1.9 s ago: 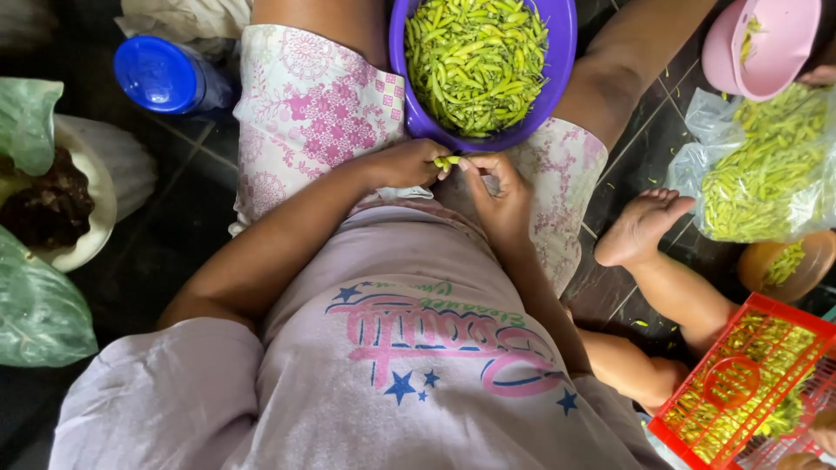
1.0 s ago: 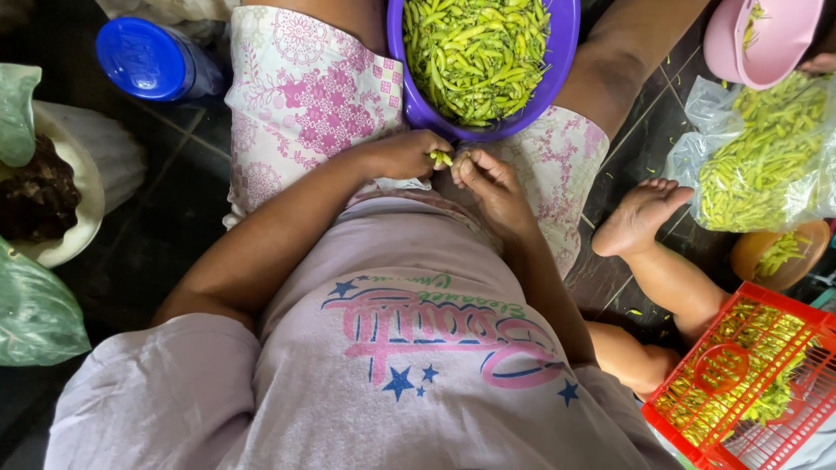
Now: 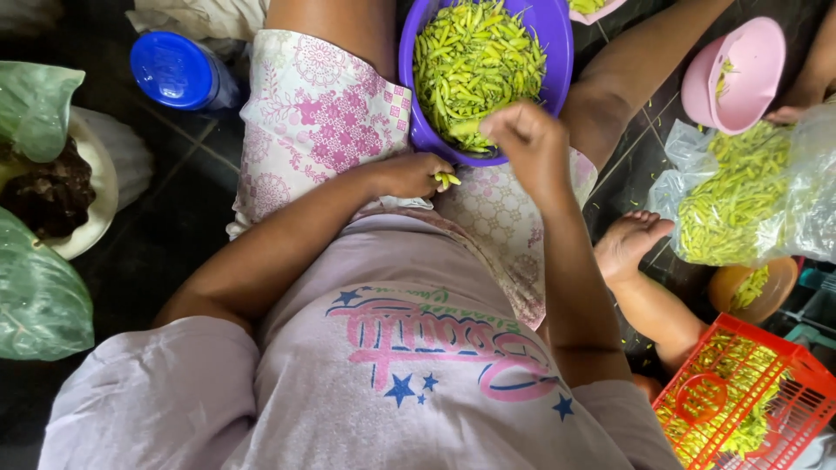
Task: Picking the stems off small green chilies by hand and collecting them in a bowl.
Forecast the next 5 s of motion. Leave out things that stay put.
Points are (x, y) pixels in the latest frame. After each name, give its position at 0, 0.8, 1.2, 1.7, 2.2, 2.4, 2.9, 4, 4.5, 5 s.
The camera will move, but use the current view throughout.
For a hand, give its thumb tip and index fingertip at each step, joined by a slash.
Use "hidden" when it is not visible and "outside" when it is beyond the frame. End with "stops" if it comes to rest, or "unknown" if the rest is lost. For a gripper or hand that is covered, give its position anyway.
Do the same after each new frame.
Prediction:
left hand: (441, 182)/(441, 193) (433, 188)/(429, 199) (436, 191)/(429, 203) (439, 193)/(440, 200) (428, 196)/(419, 199) (437, 194)/(427, 201) (431, 187)/(440, 198) (430, 186)/(436, 199) (434, 186)/(438, 201) (438, 185)/(443, 197)
right hand: (488, 126)/(483, 124) (442, 177)/(439, 173) (447, 179)/(450, 177) (484, 154)/(495, 122) (436, 188)/(433, 173) (431, 184)/(432, 171) (645, 0)/outside (597, 68)/(599, 54) (537, 94)/(536, 96) (605, 51)/(615, 57)

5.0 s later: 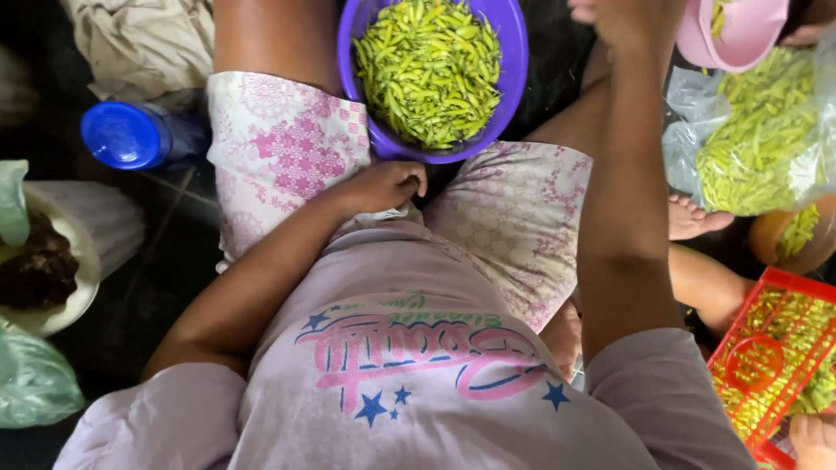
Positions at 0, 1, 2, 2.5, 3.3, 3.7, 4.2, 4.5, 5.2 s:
small green chili: hidden hidden hidden hidden (423, 140) (430, 140) (411, 164) stops
left hand: (412, 186)/(419, 197) (414, 186)/(416, 199) (409, 181)/(413, 193) (409, 178)/(412, 191) (409, 191)/(413, 201) (409, 179)/(417, 188) (408, 173)/(417, 185) (406, 175)/(396, 194) (408, 178)/(402, 195)
right hand: (565, 7)/(581, 10) (487, 118)/(491, 111) (496, 102)/(493, 92) (500, 116)/(490, 114) (420, 155)/(419, 129) (448, 133)/(454, 113) (425, 166)/(429, 162) (426, 172)/(441, 166) (459, 128)/(469, 115)

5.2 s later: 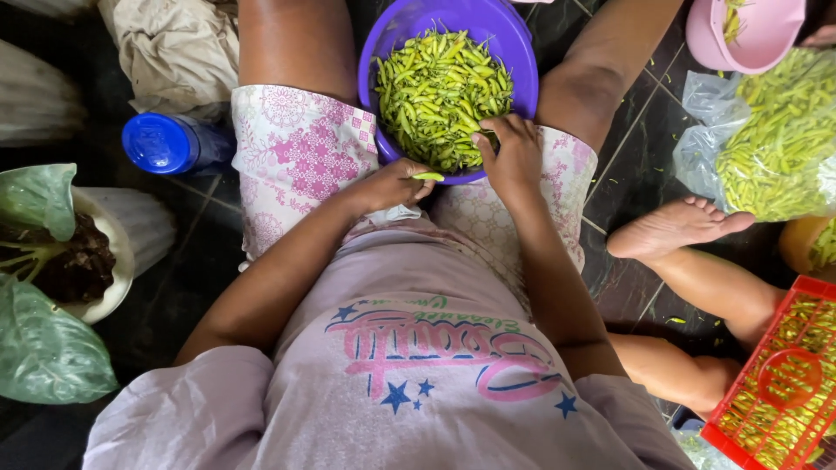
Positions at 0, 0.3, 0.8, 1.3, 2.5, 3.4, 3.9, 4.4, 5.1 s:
small green chili: hidden (459, 132) (434, 172) (430, 186) hidden hidden hidden hidden hidden
bunch of small green chilies: hidden hidden hidden hidden hidden hidden hidden (472, 120) (428, 184)
right hand: (473, 138)/(483, 126) (473, 142)/(473, 132) (452, 174)/(452, 174) (444, 189)/(447, 191) unknown

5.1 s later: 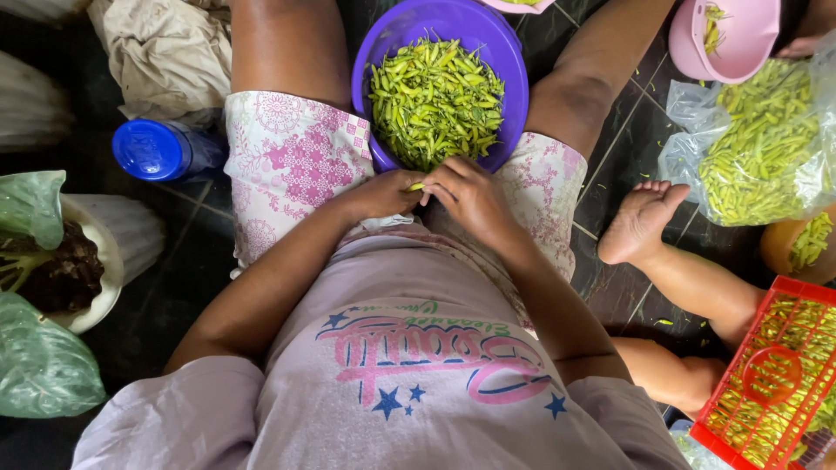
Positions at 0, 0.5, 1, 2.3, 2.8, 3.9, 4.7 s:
right hand: (432, 180)/(431, 181) (431, 195)/(428, 191) (453, 131)/(456, 115) (424, 189)/(430, 168) (468, 128)/(468, 118) (425, 188)/(424, 186) (452, 153)/(449, 148)

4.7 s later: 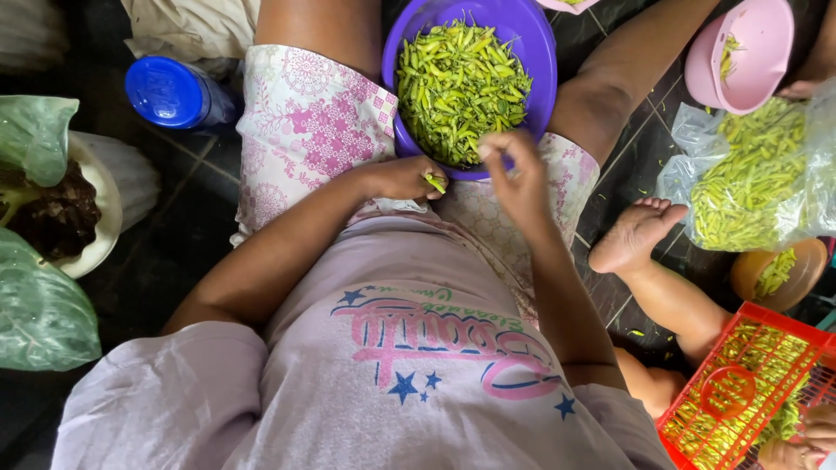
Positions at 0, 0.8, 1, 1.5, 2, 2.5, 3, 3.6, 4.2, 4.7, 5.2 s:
left hand: (433, 190)/(428, 201) (434, 189)/(431, 201) (433, 189)/(430, 202) (427, 193)/(426, 205) (434, 191)/(427, 205) (434, 196)/(424, 210) (433, 194)/(431, 201) (434, 194)/(427, 204) (435, 187)/(435, 194) (432, 188)/(443, 189) (435, 188)/(443, 197)
right hand: (484, 148)/(482, 142) (488, 127)/(486, 114) (471, 164)/(462, 154) (441, 177)/(440, 177) (458, 179)/(457, 174) (457, 185)/(455, 182) (443, 184)/(452, 153) (435, 179)/(434, 166) (446, 168)/(446, 158) outside (512, 125)/(513, 104)

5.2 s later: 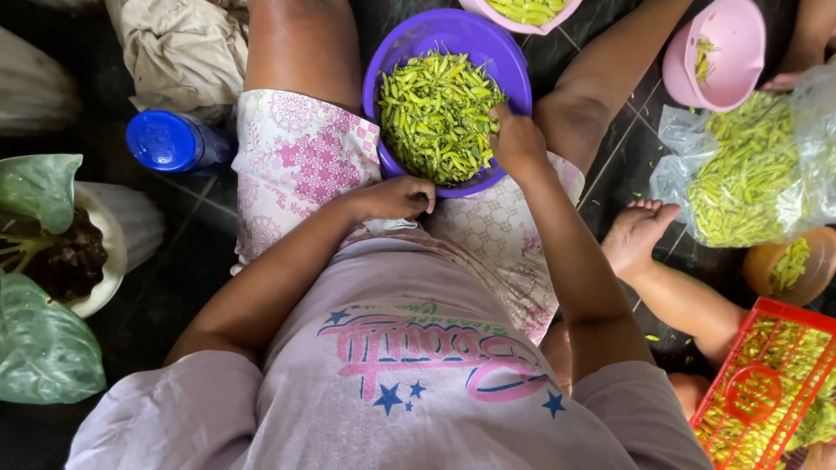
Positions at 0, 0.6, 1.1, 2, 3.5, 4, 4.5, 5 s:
small green chili: hidden (484, 144) (420, 192) (419, 191) hidden hidden hidden hidden
left hand: (423, 206)/(431, 214) (420, 205)/(429, 213) (421, 207)/(424, 213) (422, 204)/(426, 216) (413, 213)/(412, 227) (412, 210)/(410, 222) stops
right hand: (492, 137)/(491, 118) (487, 146)/(485, 126) (423, 191)/(424, 190) (473, 136)/(476, 123) (426, 200)/(429, 192) (429, 186)/(423, 178) (425, 126)/(423, 117) (425, 201)/(425, 181)

